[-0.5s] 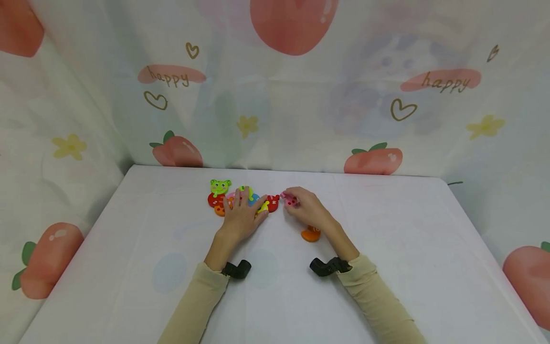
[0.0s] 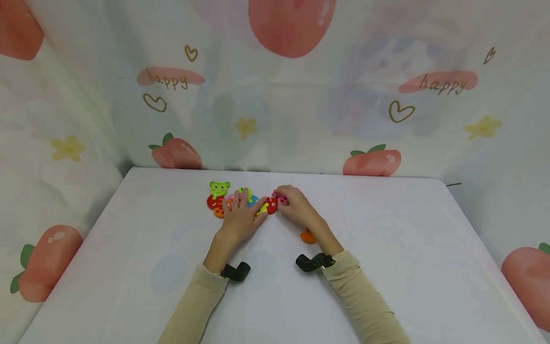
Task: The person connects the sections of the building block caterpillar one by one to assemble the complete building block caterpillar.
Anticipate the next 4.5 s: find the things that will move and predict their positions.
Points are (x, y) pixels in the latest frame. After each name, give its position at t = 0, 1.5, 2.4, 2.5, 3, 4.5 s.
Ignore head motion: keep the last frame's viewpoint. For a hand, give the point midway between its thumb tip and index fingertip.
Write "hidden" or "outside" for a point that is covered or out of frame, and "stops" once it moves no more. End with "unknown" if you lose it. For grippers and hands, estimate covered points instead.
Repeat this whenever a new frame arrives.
orange caterpillar tail block: (308, 237) (308, 237) (308, 237) (308, 237) (309, 235) (296, 216)
right hand: (285, 197) (285, 200) (324, 235) (324, 235) (321, 241) (302, 220)

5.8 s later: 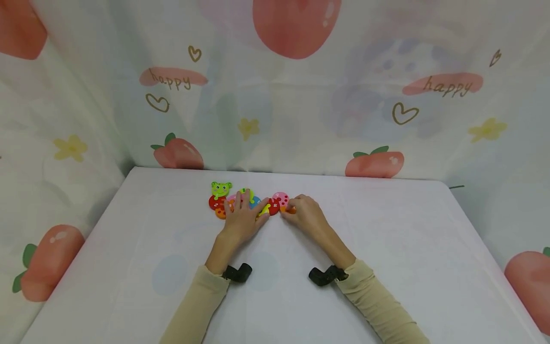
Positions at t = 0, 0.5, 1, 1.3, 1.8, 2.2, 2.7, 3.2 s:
left hand: (277, 207) (278, 206) (253, 201) (240, 201) stops

